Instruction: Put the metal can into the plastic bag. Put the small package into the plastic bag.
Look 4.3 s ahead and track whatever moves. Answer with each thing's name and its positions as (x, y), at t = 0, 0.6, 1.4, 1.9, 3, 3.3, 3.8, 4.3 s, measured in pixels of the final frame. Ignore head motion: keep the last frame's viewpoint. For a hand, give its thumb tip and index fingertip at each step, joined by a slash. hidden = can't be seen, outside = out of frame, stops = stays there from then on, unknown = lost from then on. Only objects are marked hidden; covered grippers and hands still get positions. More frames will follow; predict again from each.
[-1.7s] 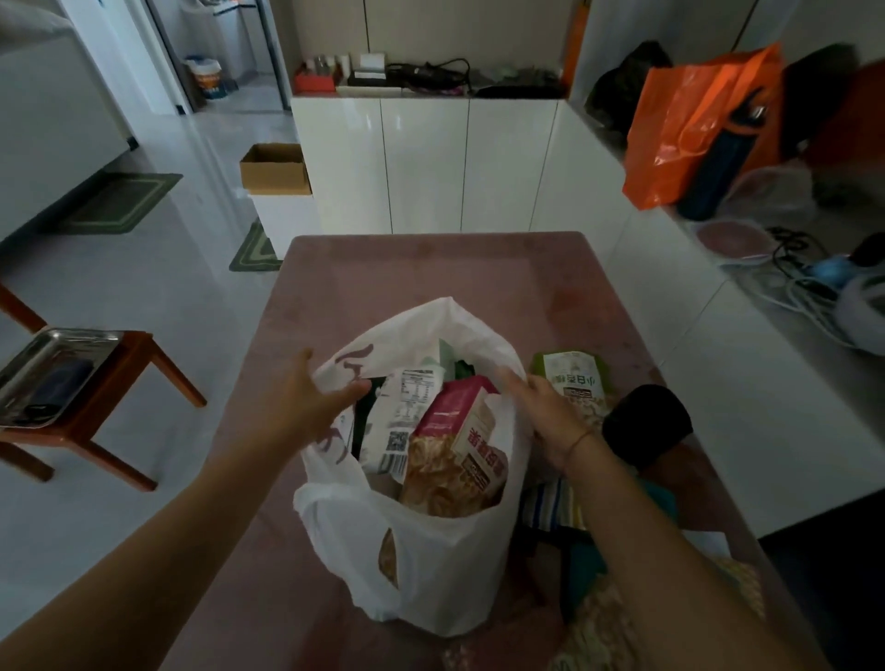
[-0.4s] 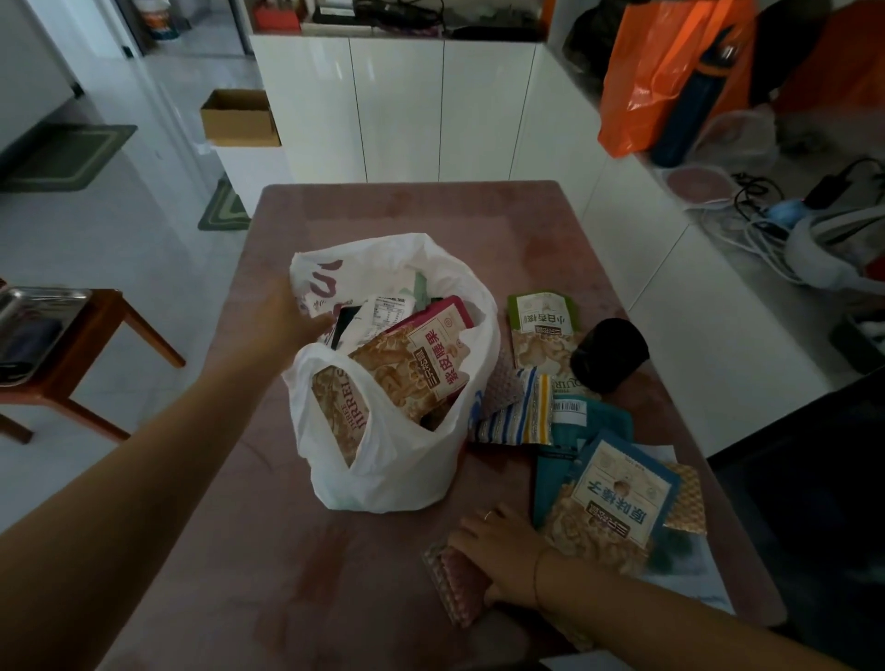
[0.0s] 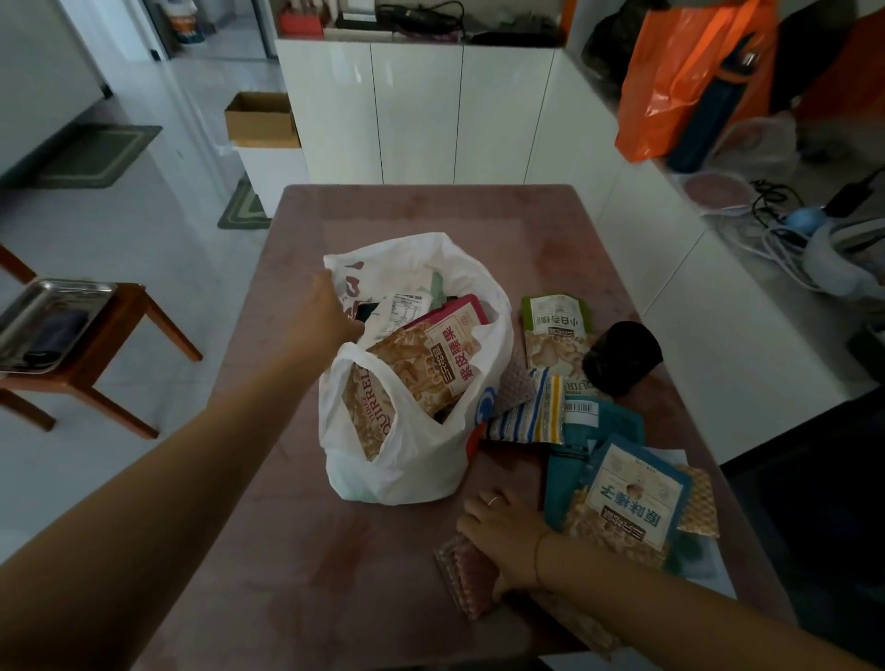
small reddish patterned packets: (467, 574) (378, 288) (405, 328) stops
blue-topped nut pouch: (622, 519) (622, 519) (612, 543) (578, 496) (356, 293) (381, 293) stops
tan waffle-patterned packet: (698, 501) (698, 501) (698, 501) (698, 501) hidden hidden (660, 475) (603, 459)
left hand: (369, 324)/(339, 276) (331, 267)/(335, 296) (349, 278)/(338, 295) (358, 288)/(355, 304) (314, 256)/(327, 269) (335, 263)/(342, 272) (334, 267)/(340, 275) (329, 270)/(335, 278)
right hand: (491, 589)/(463, 520) (403, 291)/(384, 271) (610, 516)/(643, 524) (591, 450)/(587, 452) (372, 263)/(395, 268) (463, 242)/(464, 246) (605, 471)/(662, 466) (610, 456)/(615, 458)

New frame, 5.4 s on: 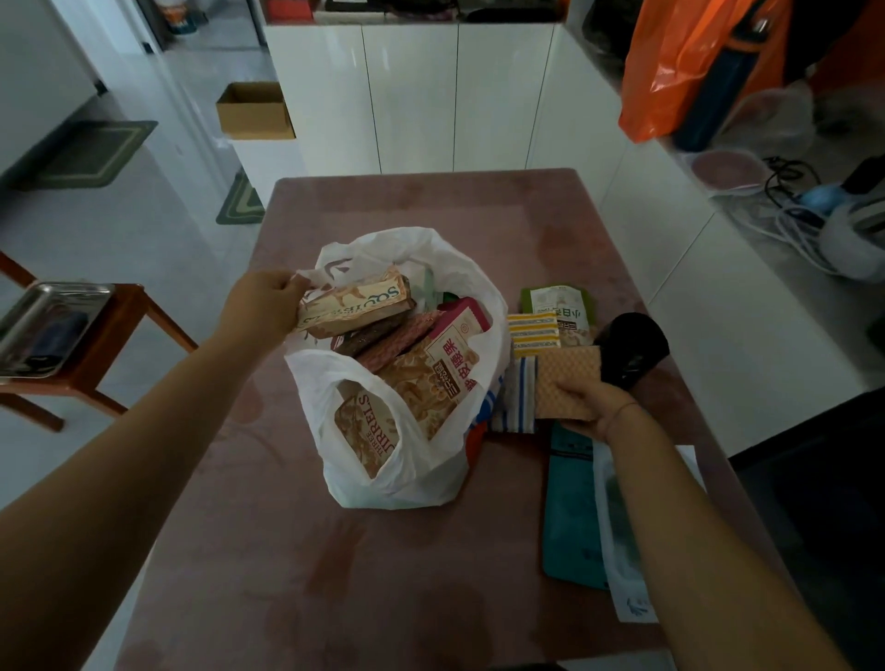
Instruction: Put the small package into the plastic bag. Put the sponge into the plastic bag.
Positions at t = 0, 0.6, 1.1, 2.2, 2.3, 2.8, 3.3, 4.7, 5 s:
white plastic bag: (398, 374) (397, 372) (398, 376) (373, 394) (381, 395) (411, 380) (417, 377) (418, 400) (422, 384)
tan waffle-patterned packet: (567, 382) (517, 363) (573, 280) hidden hidden (473, 422) (473, 422) hidden hidden
blue and yellow striped packets: (520, 376) (520, 376) (520, 376) (520, 376) (520, 376) (525, 369) (534, 322) (435, 421) (438, 404)
left hand: (300, 271)/(310, 281) (299, 274)/(307, 283) (297, 277)/(304, 289) (421, 336)/(395, 359) (435, 346)/(402, 366) (434, 350)/(440, 339) (455, 340)/(448, 338) (435, 372)/(466, 349) (428, 356)/(432, 337)
right hand: (556, 384)/(559, 387) (506, 372)/(510, 366) (562, 280)/(583, 262) (427, 423)/(412, 417) (439, 420)/(431, 403) (521, 374)/(532, 372) (520, 313)/(536, 312) (425, 382)/(406, 357) (590, 333)/(644, 291)

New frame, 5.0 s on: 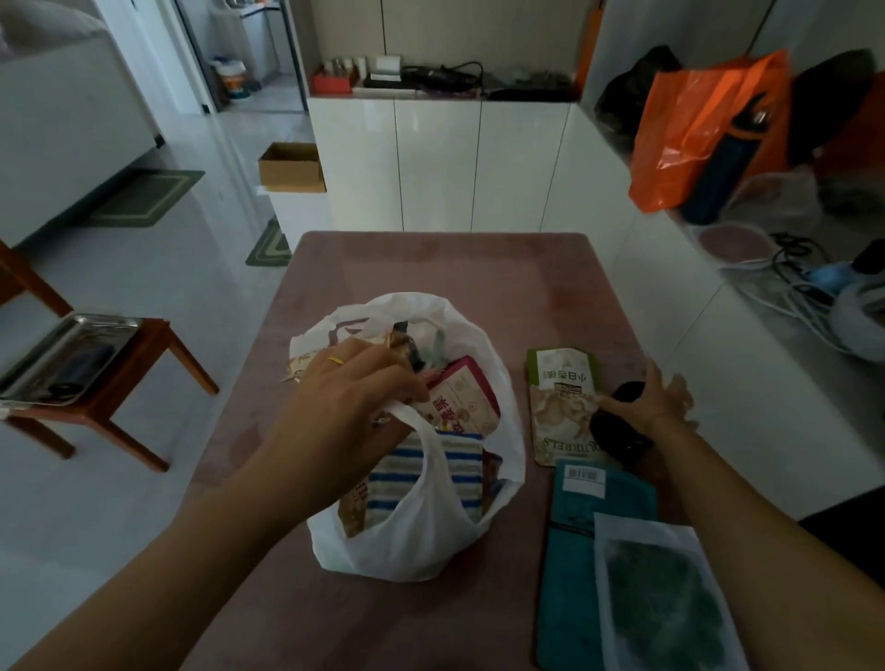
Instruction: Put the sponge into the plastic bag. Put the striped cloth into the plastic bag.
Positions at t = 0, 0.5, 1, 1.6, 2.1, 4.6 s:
white plastic bag: (412, 450) (407, 443) (401, 449) (408, 428) (397, 421) (410, 480)
black cylindrical can: (625, 422) (575, 330) (448, 331) (479, 329) (455, 323) hidden
transparent package with green contents: (664, 598) (664, 598) (664, 598) (664, 598) (664, 598) (469, 361)
left hand: (418, 424)/(424, 404) (386, 386)/(416, 389) (352, 281)/(386, 253) (430, 264)/(430, 271) (454, 244)/(459, 246) (422, 477)/(417, 475)
right hand: (590, 399)/(645, 359) (569, 317)/(602, 293) (443, 315)/(477, 294) (484, 311)/(513, 295) (442, 339)/(461, 286) (484, 332)/(480, 319)

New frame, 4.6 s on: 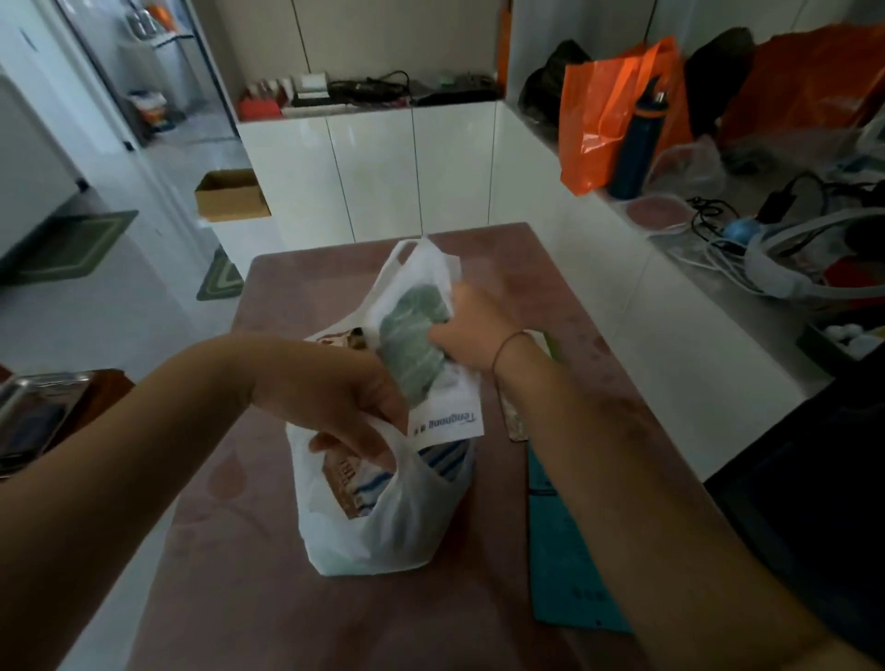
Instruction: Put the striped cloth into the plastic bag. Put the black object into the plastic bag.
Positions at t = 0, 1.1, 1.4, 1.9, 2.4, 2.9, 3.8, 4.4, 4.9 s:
white plastic bag: (384, 463) (395, 442) (395, 442) (395, 442) (368, 444) (367, 436) (389, 389) (386, 413) (376, 431)
transparent package with green contents: (422, 346) (328, 405) stops
teal pouch: (570, 546) (581, 523) (551, 471) (452, 302) (403, 392) (395, 381) (443, 365) stops
green-topped nut pouch: (523, 394) (523, 394) (523, 394) (523, 394) (523, 394) (523, 394) (530, 376) (528, 273) (384, 389)
left hand: (394, 457)/(389, 457) (455, 363)/(452, 374) (426, 349)/(427, 337) (357, 274)/(338, 264) (371, 332)/(347, 331) (365, 289)/(357, 285) (450, 237)/(451, 257) (445, 234)/(453, 251) (430, 240)/(434, 259)
right hand: (436, 320)/(430, 309) (555, 491)/(614, 486) unknown

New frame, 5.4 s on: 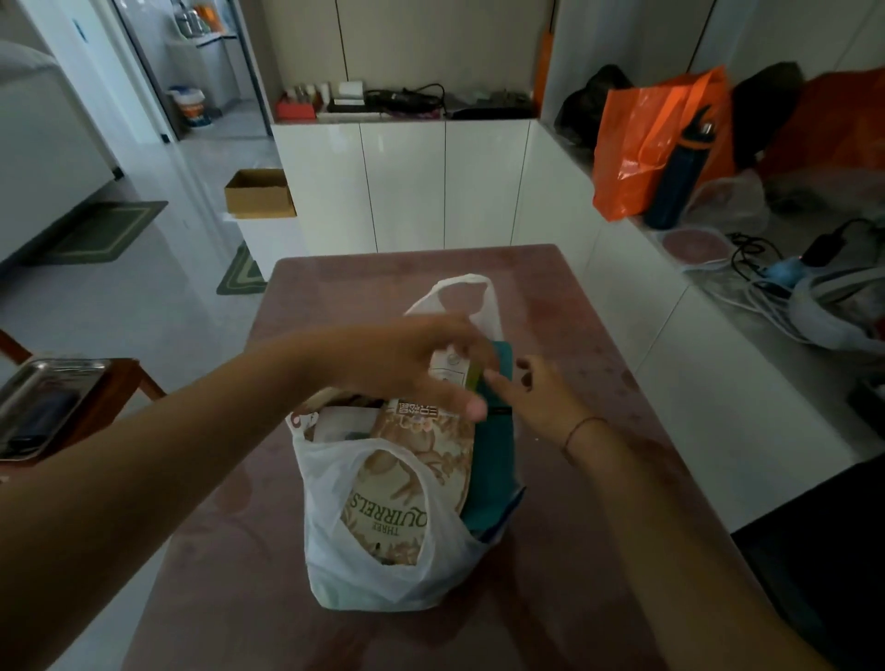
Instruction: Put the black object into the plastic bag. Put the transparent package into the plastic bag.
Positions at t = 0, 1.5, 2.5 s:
white plastic bag: (401, 477) (365, 486) (366, 474)
teal pouch: (491, 450) (441, 432) (436, 442)
green-topped nut pouch: (415, 463) (415, 463) (381, 417)
left hand: (490, 415)/(510, 372) (375, 357)/(371, 382) (373, 348)/(361, 343)
right hand: (475, 364)/(507, 358) (452, 365)/(474, 356) (427, 356)/(470, 321)

